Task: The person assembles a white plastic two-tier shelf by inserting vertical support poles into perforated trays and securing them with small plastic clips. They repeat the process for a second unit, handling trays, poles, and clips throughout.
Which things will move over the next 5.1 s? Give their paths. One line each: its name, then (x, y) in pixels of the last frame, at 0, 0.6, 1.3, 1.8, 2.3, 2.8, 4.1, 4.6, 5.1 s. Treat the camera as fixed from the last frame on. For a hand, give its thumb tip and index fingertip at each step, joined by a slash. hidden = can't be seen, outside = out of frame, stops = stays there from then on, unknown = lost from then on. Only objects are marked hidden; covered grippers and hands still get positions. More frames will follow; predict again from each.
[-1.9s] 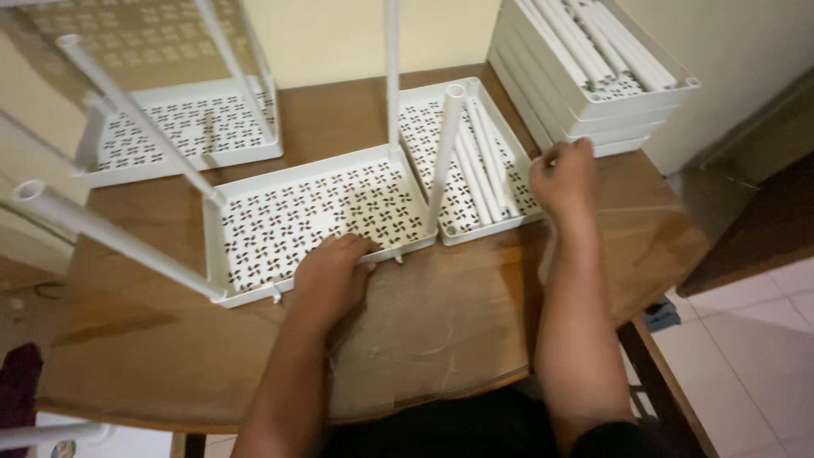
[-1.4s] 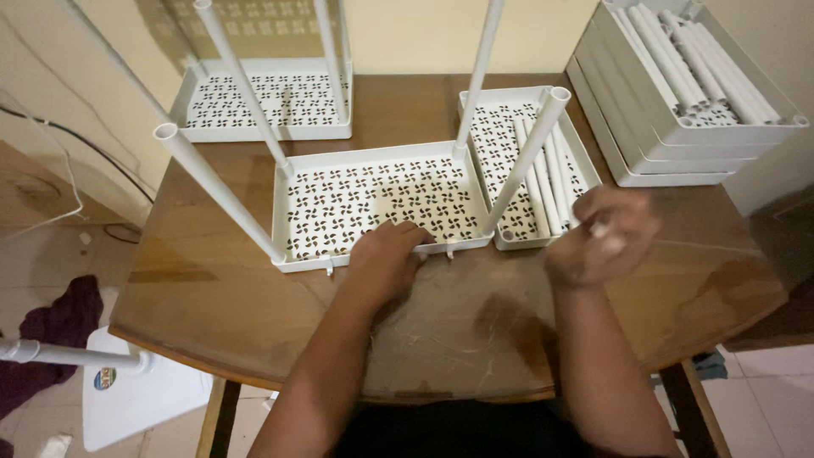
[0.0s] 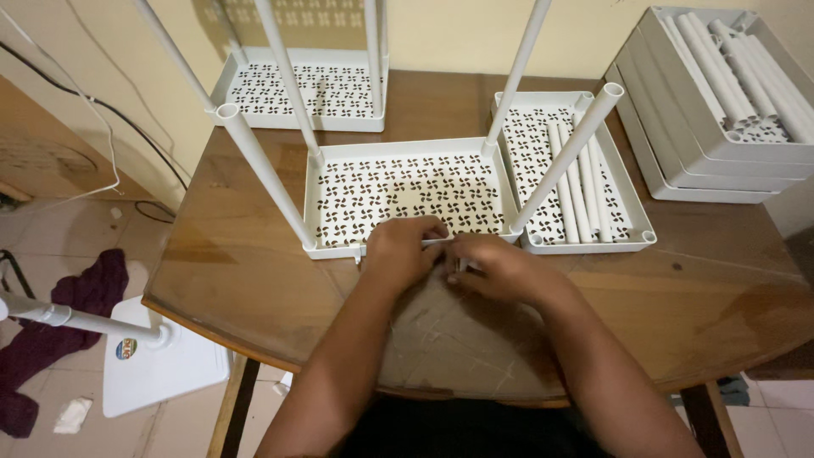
white perforated tray with four upright poles: (407, 197) (408, 199) (407, 199) (411, 199) (408, 198) (413, 185) (405, 178) (366, 188) (305, 192)
white perforated tray holding loose poles: (568, 173) (568, 173) (568, 173) (568, 173) (567, 173) (573, 173) (551, 162) (557, 166) (542, 184)
left hand: (441, 250)/(443, 235) (444, 248)/(442, 236) (442, 251)/(444, 236) (443, 253)/(452, 238) (438, 253)/(454, 237) (441, 245)/(456, 220) (426, 248)/(452, 221) (390, 254)/(413, 230) (318, 252)/(342, 233)
right hand: (452, 283)/(448, 271) (454, 287)/(445, 275) (451, 275)/(449, 262) (581, 172)/(574, 194) (557, 192)/(567, 189) (536, 211)/(542, 203) (564, 235)/(553, 218) (536, 219)/(519, 194) (535, 230)/(535, 211)

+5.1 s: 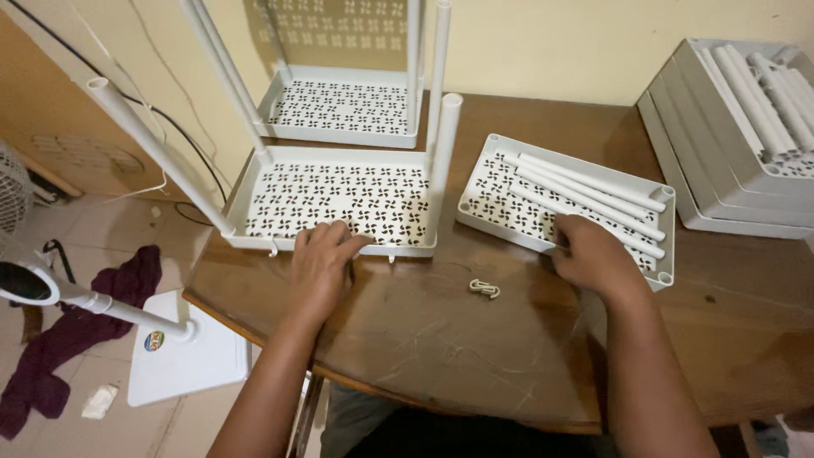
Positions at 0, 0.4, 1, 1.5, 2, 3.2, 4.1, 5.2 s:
white perforated tray with four upright poles: (337, 201) (320, 198) (313, 188) stops
white perforated tray holding loose poles: (568, 209) (561, 213) (557, 217) (559, 219) (545, 236) (546, 237) (539, 235) (547, 234)
small white plastic hook clip: (480, 286) (480, 286) (480, 286) (480, 286) (480, 286) (480, 286) (481, 291) (502, 262)
small white plastic hook clip: (490, 293) (490, 293) (490, 293) (490, 293) (490, 293) (490, 293) (493, 290) (534, 252)
left hand: (344, 258)/(368, 242) (330, 249)/(344, 236) (316, 238)/(325, 223) (326, 226)/(325, 212) (486, 234)/(489, 225) (492, 232)/(504, 215) (467, 295)/(478, 281) (508, 272)/(502, 251)
right hand: (559, 254)/(559, 235) (527, 243)/(511, 228) (528, 252)/(511, 234) (530, 261)/(509, 242) (508, 282)/(495, 269) (493, 303)/(480, 286) (504, 293)/(487, 282) (535, 263)/(534, 249)

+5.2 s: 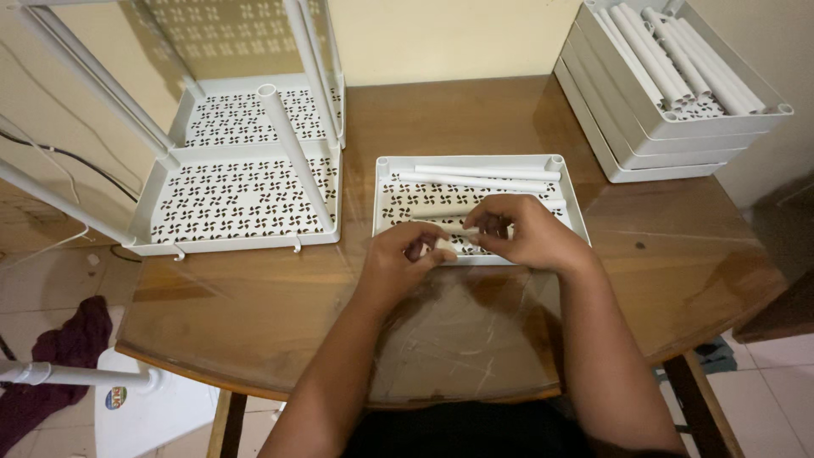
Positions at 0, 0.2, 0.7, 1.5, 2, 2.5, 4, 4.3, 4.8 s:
small white plastic hook clip: (443, 247) (435, 249) (439, 256) (428, 263) stops
small white plastic hook clip: (471, 232) (469, 235) (468, 242) (462, 259) (461, 260) (462, 259) (544, 266) stops
left hand: (449, 256)/(440, 237) (449, 252)/(433, 245) (447, 262)/(434, 251) (430, 265)/(426, 253) stops
right hand: (473, 243)/(469, 229) (469, 245)/(467, 232) (467, 251)/(465, 240) (466, 262)/(464, 252) (465, 262)/(465, 253) (467, 261)/(465, 251) (545, 264)/(549, 258) stops

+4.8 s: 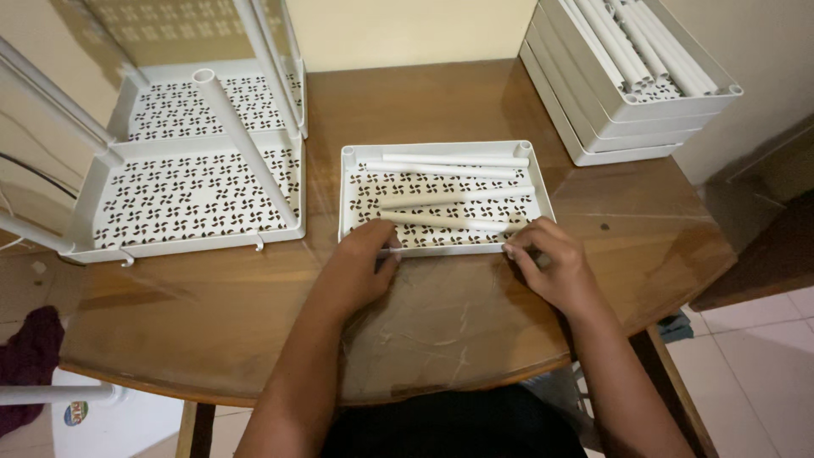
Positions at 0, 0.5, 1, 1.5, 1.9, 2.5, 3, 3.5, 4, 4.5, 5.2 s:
white perforated tray holding loose poles: (445, 200) (445, 200) (445, 200) (428, 202) (441, 198) (457, 200) (459, 198) (460, 199) (466, 205) (465, 196) (409, 184)
white plastic support pole: (455, 223) (455, 223) (433, 228) (412, 192) (379, 146) (396, 164) (405, 174) (394, 190) (388, 196) (419, 197) (528, 174)
small white plastic hook clip: (396, 253) (397, 254) (375, 269) (375, 269) (375, 269) hidden hidden hidden hidden hidden hidden
small white plastic hook clip: (509, 251) (486, 243) (461, 251) (435, 258) stops
left hand: (398, 258)/(390, 245) (402, 258)/(391, 244) (368, 217)/(371, 229) (319, 214)/(332, 194) (333, 211)/(346, 197) (374, 240)/(370, 214) (374, 240)/(365, 208) (382, 243)/(369, 203) (390, 238)/(351, 187) (381, 186)/(366, 168) (362, 237)/(352, 221)
right hand: (510, 247)/(516, 246) (505, 245)/(512, 245) (473, 235)/(478, 231) (431, 211)/(430, 202) (375, 175)/(362, 165) (370, 183)/(387, 223) (369, 195)/(386, 232) (362, 217)/(389, 244) (371, 227)/(376, 238) (409, 230)/(401, 244) (506, 191)/(491, 211)

